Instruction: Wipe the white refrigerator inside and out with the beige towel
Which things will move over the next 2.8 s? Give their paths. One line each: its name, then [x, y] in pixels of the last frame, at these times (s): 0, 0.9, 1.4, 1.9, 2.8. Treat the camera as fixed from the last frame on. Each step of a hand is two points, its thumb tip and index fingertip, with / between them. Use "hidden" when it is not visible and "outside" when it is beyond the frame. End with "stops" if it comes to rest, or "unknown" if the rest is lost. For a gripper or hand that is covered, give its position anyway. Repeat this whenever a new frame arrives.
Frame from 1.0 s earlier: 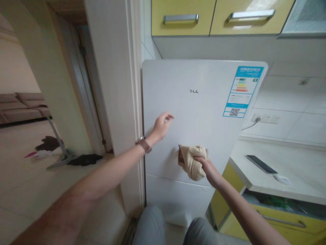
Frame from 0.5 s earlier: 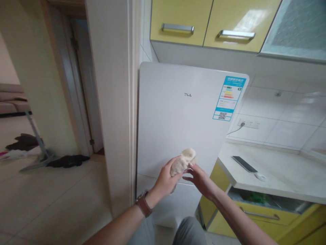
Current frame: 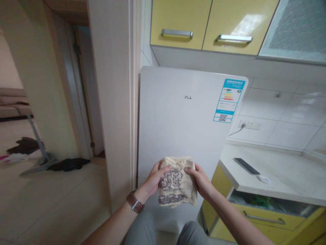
beige patterned towel: [177, 181] [167, 176] [167, 177] [176, 180] [142, 85]
left hand: [173, 166]/[172, 163] [162, 156]/[162, 158] [162, 156]/[162, 157] [166, 158]/[162, 156] [151, 94]/[148, 79]
right hand: [184, 170]/[182, 164] [177, 176]/[181, 173] [179, 179]/[183, 164] [180, 166]/[180, 163] [221, 74]/[218, 80]

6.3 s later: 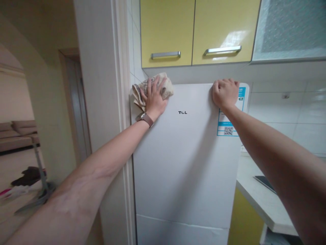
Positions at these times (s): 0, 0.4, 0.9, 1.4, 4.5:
beige patterned towel: [152, 92] [164, 100] [169, 112] [173, 125] [173, 216]
left hand: [169, 97]/[166, 80] [180, 109]/[180, 92] [182, 122]/[188, 108] [184, 136]/[191, 123] [174, 225]/[185, 218]

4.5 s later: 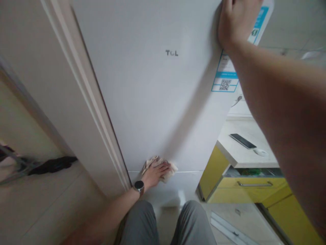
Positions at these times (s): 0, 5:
beige patterned towel: [160, 169] [214, 92]
left hand: [161, 174]/[171, 169] [226, 103]/[242, 86]

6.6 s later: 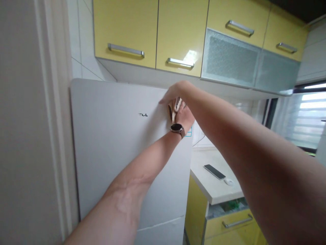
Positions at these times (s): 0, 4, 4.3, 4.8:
beige patterned towel: hidden [89, 169] [90, 193] [97, 235]

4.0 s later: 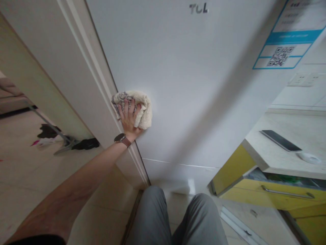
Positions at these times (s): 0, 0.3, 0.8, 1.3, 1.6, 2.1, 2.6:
beige patterned towel: [133, 110] [138, 129] [148, 155] [163, 157] [172, 131] outside outside
left hand: [148, 121]/[140, 106] [151, 141]/[146, 128] [151, 165]/[155, 157] [165, 165]/[172, 155] [181, 138]/[180, 125] [189, 6]/outside [222, 3]/outside

